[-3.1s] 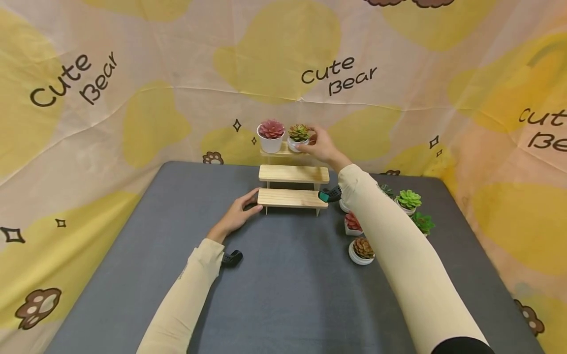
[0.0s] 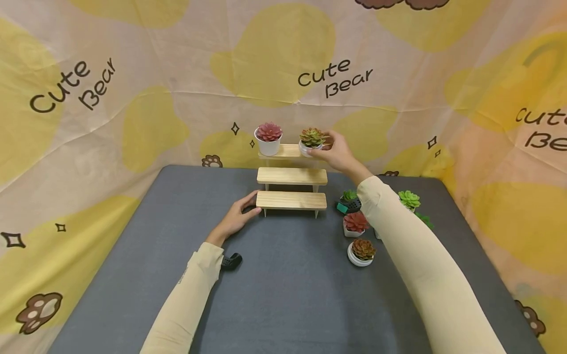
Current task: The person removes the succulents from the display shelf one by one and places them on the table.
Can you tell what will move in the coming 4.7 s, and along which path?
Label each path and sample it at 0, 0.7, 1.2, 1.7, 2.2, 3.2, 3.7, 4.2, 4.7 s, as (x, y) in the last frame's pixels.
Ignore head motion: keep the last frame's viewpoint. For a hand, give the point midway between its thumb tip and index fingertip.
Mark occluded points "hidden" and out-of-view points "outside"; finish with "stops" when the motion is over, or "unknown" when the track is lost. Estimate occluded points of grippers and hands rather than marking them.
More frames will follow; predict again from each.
yellow-green succulent in ribbed white pot: (311, 142) (320, 149) (326, 158) (341, 172) (354, 185) (377, 206) (394, 226) (397, 242) (400, 251)
right hand: (310, 143) (318, 149) (325, 159) (338, 173) (352, 185) (376, 208) (392, 228) (395, 243) (398, 251)

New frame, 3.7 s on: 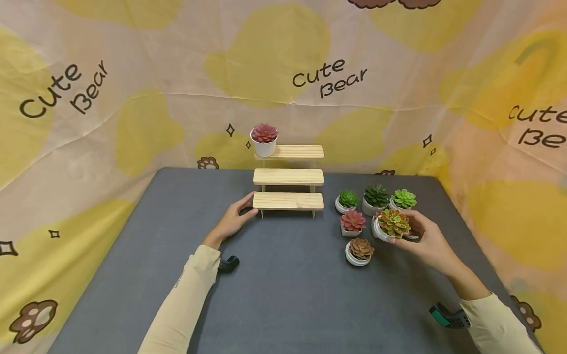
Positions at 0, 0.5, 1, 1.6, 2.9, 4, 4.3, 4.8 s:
yellow-green succulent in ribbed white pot: (391, 225) (393, 243) (395, 251) (394, 253) stops
right hand: (389, 227) (392, 242) (395, 250) (394, 253) (378, 205) (326, 176) (319, 173) (304, 165)

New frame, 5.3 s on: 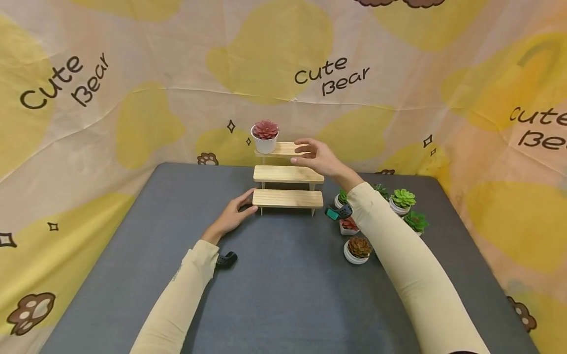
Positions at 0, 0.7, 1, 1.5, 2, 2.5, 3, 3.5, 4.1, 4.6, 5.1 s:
pink succulent in tall round white pot: (265, 136) (265, 136) (265, 136) (265, 136) (265, 138) (274, 142) (294, 142) (309, 149) (322, 154) (329, 161) (340, 163)
right hand: (290, 151) (276, 138) (270, 133) (261, 133) (263, 135) (270, 138) (291, 139) (307, 147) (320, 152) (327, 160) (337, 161)

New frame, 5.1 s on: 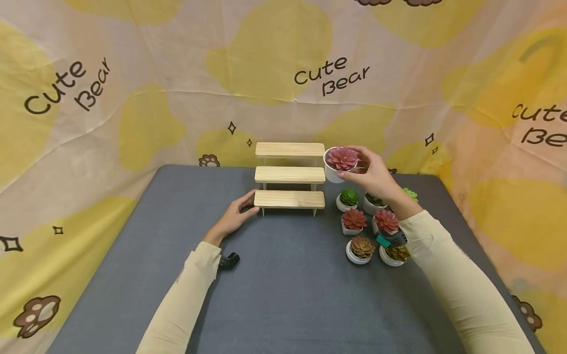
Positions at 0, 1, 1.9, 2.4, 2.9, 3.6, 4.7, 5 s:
pink succulent in tall round white pot: (340, 163) (368, 173) (389, 188) (401, 198) (412, 203) (430, 223) (432, 250) (432, 250)
right hand: (338, 161) (368, 171) (390, 186) (403, 195) (414, 202) (433, 222) (436, 248) (434, 250)

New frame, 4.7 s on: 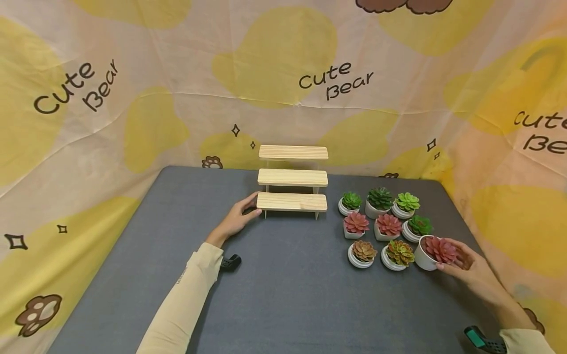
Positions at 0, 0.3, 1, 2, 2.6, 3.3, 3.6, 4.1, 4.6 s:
right hand: (438, 252) (436, 254) (435, 256) (437, 255) (453, 235) (420, 208) (402, 201) (374, 195) (355, 189)

